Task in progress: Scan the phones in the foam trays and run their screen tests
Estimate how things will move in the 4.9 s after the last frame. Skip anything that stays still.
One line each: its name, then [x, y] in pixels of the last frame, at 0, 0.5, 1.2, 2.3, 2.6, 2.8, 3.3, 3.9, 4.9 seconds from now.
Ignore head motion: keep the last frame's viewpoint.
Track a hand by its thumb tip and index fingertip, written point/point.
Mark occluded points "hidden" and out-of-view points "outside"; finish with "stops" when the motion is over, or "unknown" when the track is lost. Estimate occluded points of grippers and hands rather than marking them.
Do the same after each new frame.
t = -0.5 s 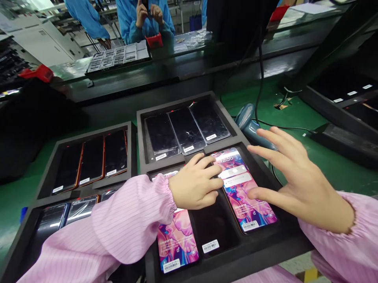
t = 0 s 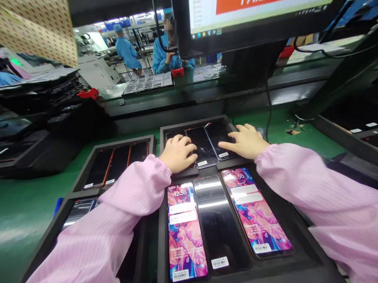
left hand: [198, 157]/[198, 153] [187, 151]/[187, 147] [198, 150]/[199, 143] [187, 139]/[192, 137] [161, 161]/[168, 159] [161, 163]/[168, 161] [179, 164]/[183, 163] [164, 148]/[161, 136] [155, 207]/[164, 181]
right hand: [219, 144]/[229, 138] [214, 142]/[228, 139] [213, 141]/[227, 136] [221, 133]/[224, 132] [232, 154]/[225, 155] [221, 152]/[216, 154] [209, 151]/[203, 158] [232, 142]/[224, 135] [256, 221]/[230, 200]

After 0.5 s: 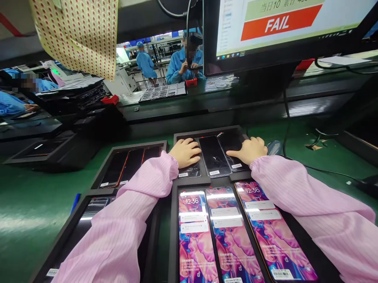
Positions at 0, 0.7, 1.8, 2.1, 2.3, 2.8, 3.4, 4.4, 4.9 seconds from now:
left hand: [200, 157]/[199, 154] [211, 158]/[212, 151] [202, 146]/[206, 145] [175, 165]/[182, 165] [175, 167]/[182, 166] [193, 170]/[196, 170] [177, 153]/[175, 141] [169, 211]/[178, 186] unknown
right hand: [227, 151]/[242, 148] [227, 149]/[241, 145] [236, 142]/[238, 141] [247, 165]/[238, 165] [235, 162]/[229, 163] [222, 160]/[216, 166] [247, 152]/[238, 144] [275, 240]/[246, 213] unknown

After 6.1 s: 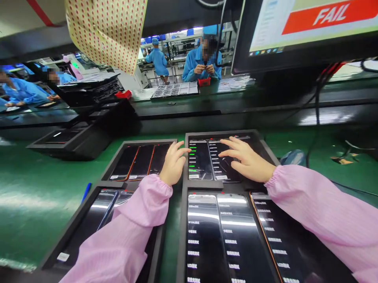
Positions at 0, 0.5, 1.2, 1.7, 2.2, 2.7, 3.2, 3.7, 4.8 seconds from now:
left hand: [181, 158]/[189, 152] [182, 160]/[192, 154] [182, 159]/[190, 164] [187, 159]/[194, 160] [181, 155]/[190, 154] [186, 158]/[191, 148] [190, 163]/[188, 147] stops
right hand: [234, 162]/[219, 159] [236, 158]/[224, 160] [226, 159]/[228, 175] [223, 158]/[222, 169] [226, 156]/[219, 158] [227, 156]/[219, 162] [226, 159]/[218, 166] [273, 144]/[258, 156] [257, 154]/[247, 163]

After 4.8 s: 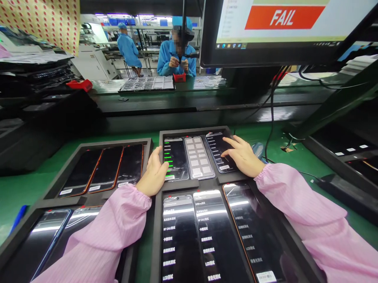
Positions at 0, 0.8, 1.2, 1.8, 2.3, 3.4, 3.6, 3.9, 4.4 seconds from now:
right hand: [228, 151]/[220, 159] [223, 135]/[213, 143] [191, 139]/[184, 140] [204, 137]/[197, 141] [204, 141]/[197, 145] [211, 146]/[202, 150] [212, 149]/[204, 153] [206, 152]/[197, 156] [200, 158]/[189, 162]

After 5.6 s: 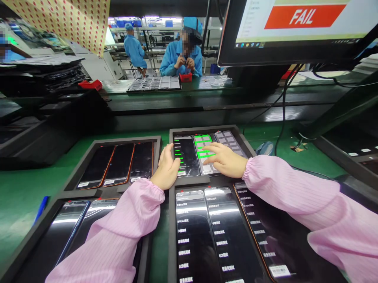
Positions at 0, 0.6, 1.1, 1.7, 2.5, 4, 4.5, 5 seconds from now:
right hand: [214, 162]/[202, 167] [225, 170]/[212, 175] [232, 164]/[220, 169] [218, 140]/[209, 142] [199, 137]/[191, 139] [226, 171]/[212, 174] [215, 173]/[202, 176] [218, 171]/[206, 175]

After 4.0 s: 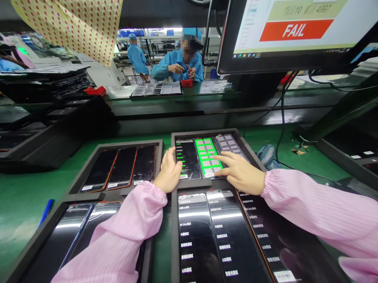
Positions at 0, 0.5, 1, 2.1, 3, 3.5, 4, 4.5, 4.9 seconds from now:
right hand: [228, 174]/[214, 177] [217, 176]/[204, 179] [220, 174]/[208, 178] [221, 154]/[209, 157] [213, 147]/[204, 149] [209, 141]/[201, 142] [229, 135]/[219, 136] [224, 137]/[216, 138] [235, 134]/[227, 135]

